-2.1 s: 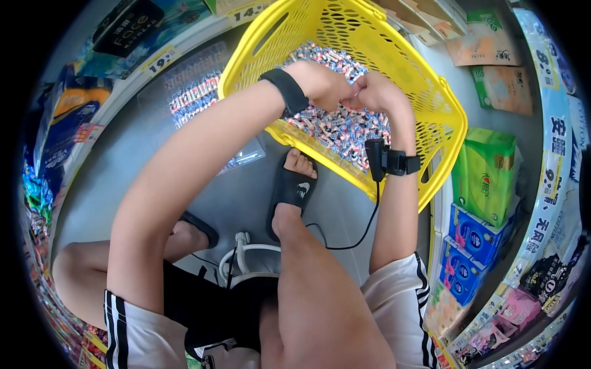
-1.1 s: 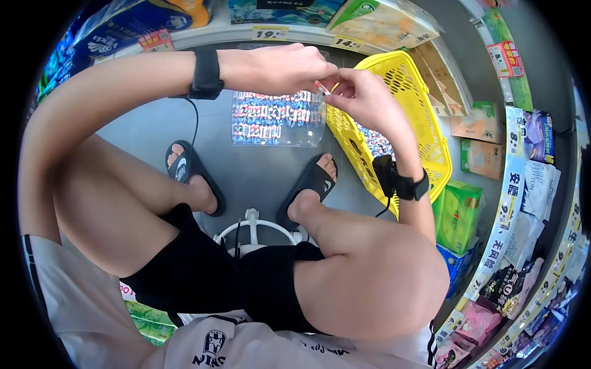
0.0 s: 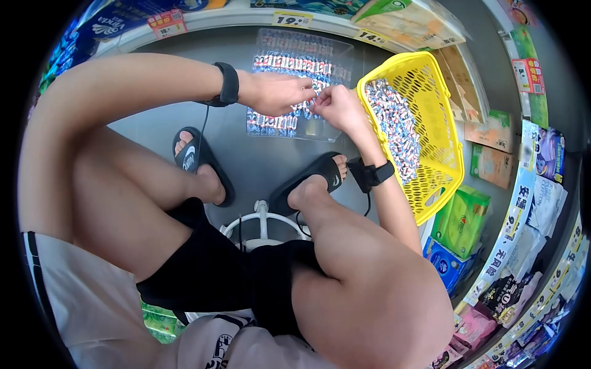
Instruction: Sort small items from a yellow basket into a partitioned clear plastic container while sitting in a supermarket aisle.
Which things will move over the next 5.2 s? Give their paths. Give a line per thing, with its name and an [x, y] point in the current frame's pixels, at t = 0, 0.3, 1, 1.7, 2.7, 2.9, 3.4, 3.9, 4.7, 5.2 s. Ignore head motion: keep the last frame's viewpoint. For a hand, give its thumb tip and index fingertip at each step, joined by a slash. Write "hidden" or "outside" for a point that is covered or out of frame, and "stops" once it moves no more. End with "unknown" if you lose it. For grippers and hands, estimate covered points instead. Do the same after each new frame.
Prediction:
small bunch of blue-and-white wrapped candies: [313, 101] [310, 100] [317, 110] [316, 107] [304, 118] [303, 118] [299, 121] [296, 123] [299, 117] [299, 117]
left hand: [287, 107]/[307, 95] [281, 107]/[306, 95] [272, 114]/[307, 100] [288, 116]/[314, 106] [281, 118]/[301, 115] [277, 117]/[299, 116] [268, 122]/[291, 118] [267, 133]/[289, 122] [294, 120]/[300, 99] [293, 122]/[297, 97]
right hand: [312, 107]/[319, 106] [309, 107]/[318, 103] [319, 112]/[326, 110] [313, 114]/[320, 112] [303, 123]/[307, 121] [303, 125]/[306, 122] [302, 126]/[304, 122] [301, 125]/[306, 121] [308, 112]/[309, 102] [306, 113]/[304, 99]

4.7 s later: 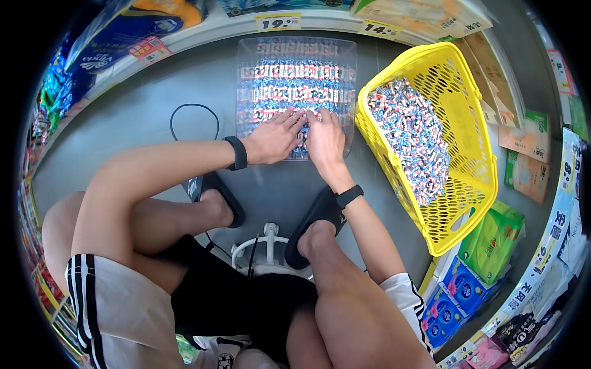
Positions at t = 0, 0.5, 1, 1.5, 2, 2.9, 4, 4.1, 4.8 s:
left hand: [296, 139]/[302, 113] [296, 139]/[299, 110] [296, 137]/[297, 110] [295, 137]/[297, 110] [307, 130]/[307, 122] [432, 137]/[439, 132] [409, 147]/[404, 140] [405, 146]/[401, 140] [408, 143]/[413, 136]
right hand: [313, 128]/[313, 116] [311, 129]/[308, 113] [312, 133]/[306, 113] [312, 130]/[305, 112] [327, 131]/[327, 131] [462, 142]/[457, 132] [405, 157]/[409, 149] [404, 156]/[408, 149] [424, 143]/[418, 140]

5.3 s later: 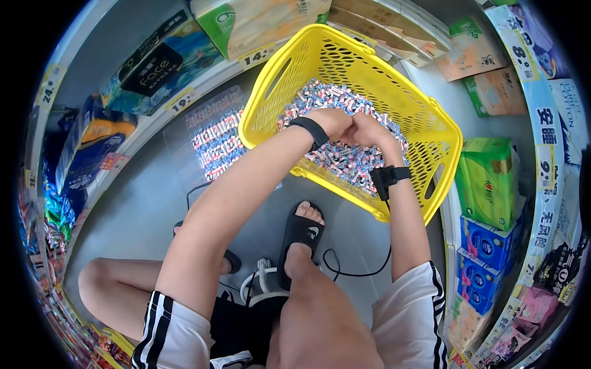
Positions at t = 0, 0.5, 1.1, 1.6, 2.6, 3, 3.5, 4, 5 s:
small bunch of blue-and-white wrapped candies: [352, 127] [348, 130] [290, 162] [243, 177] [252, 168] [252, 169] [251, 170] [249, 173] [246, 178]
left hand: [334, 136]/[340, 131] [328, 139]/[331, 131] [264, 168]/[276, 156] [235, 178]/[234, 169] [243, 170]/[252, 160] [238, 182]/[247, 169] [239, 176]/[244, 170] [235, 176]/[243, 162] [235, 179]/[244, 161]
right hand: [343, 140]/[343, 133] [341, 139]/[339, 131] [292, 166]/[294, 157] [245, 181]/[252, 176] [254, 174]/[256, 175] [258, 176]/[259, 174] [256, 174]/[258, 173] [256, 181]/[258, 176] [252, 176]/[256, 164]

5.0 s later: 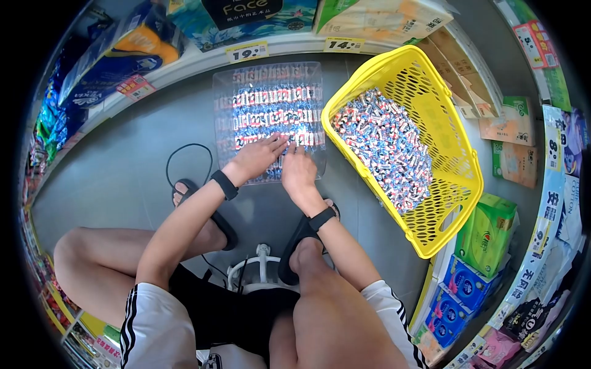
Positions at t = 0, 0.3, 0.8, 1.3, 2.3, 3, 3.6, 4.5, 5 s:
small bunch of blue-and-white wrapped candies: hidden hidden hidden hidden [403, 158] [407, 155] [411, 158] [378, 159] [347, 152]
left hand: [270, 155]/[285, 140] [267, 155]/[287, 138] [298, 154]/[301, 146] [383, 176]/[379, 169] [388, 154]/[393, 157] [392, 159]/[393, 163] [392, 158]/[399, 156] [357, 160]/[369, 153] [327, 159]/[335, 150]
right hand: [289, 157]/[296, 146] [291, 157]/[296, 144] [309, 158]/[314, 151] [415, 169]/[417, 168] [404, 162]/[399, 151] [403, 162]/[402, 151] [403, 165]/[401, 153] [373, 162]/[378, 160] [348, 162]/[352, 152]

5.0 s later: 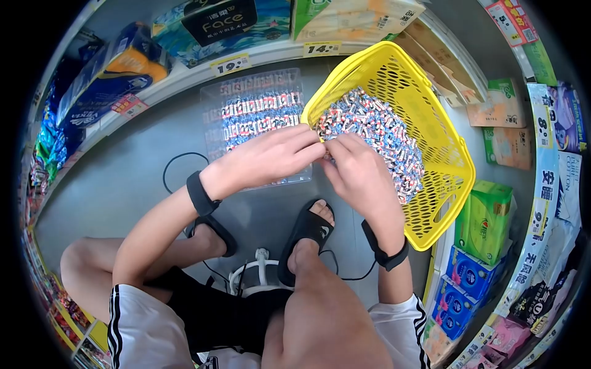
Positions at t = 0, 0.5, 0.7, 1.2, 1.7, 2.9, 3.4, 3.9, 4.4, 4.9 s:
small bunch of blue-and-white wrapped candies: [325, 150] [292, 168] [285, 167] [273, 163] [278, 162] [277, 173] [275, 174] [274, 176] hidden hidden
left hand: [307, 159]/[313, 150] [276, 167]/[280, 162] [272, 165]/[274, 161] [267, 163]/[270, 155] [260, 161]/[274, 147] [265, 170]/[281, 157] [265, 171]/[283, 155] [268, 172]/[284, 158] [269, 165]/[283, 152] [305, 182]/[319, 171]
right hand: [327, 160]/[330, 150] [295, 170]/[298, 166] [283, 168]/[290, 163] [276, 168]/[279, 164] [287, 163]/[288, 165] [282, 176]/[285, 178] [281, 178]/[282, 177] [280, 177]/[283, 173] [284, 175]/[284, 173] [323, 185]/[323, 182]

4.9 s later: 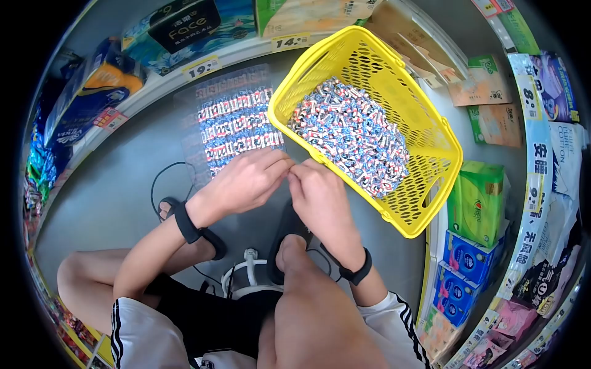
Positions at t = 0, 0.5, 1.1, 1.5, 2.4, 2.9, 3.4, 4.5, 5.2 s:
small bunch of blue-and-white wrapped candies: hidden hidden [376, 131] [361, 127] [354, 125] [351, 124] [364, 112] [306, 123] [249, 148]
left hand: [276, 175]/[289, 163] [346, 153]/[362, 140] [350, 132]/[353, 131] [343, 127]/[343, 125] [329, 122]/[330, 119] [335, 134]/[336, 124] [339, 117]/[342, 114] [302, 127]/[297, 115] [237, 147]/[238, 137]
right hand: [295, 176]/[295, 174] [382, 138]/[382, 134] [374, 137]/[371, 129] [358, 137]/[355, 128] [329, 131]/[336, 125] [347, 122]/[349, 125] [356, 118]/[358, 112] [308, 126]/[310, 115] [248, 152]/[254, 146]

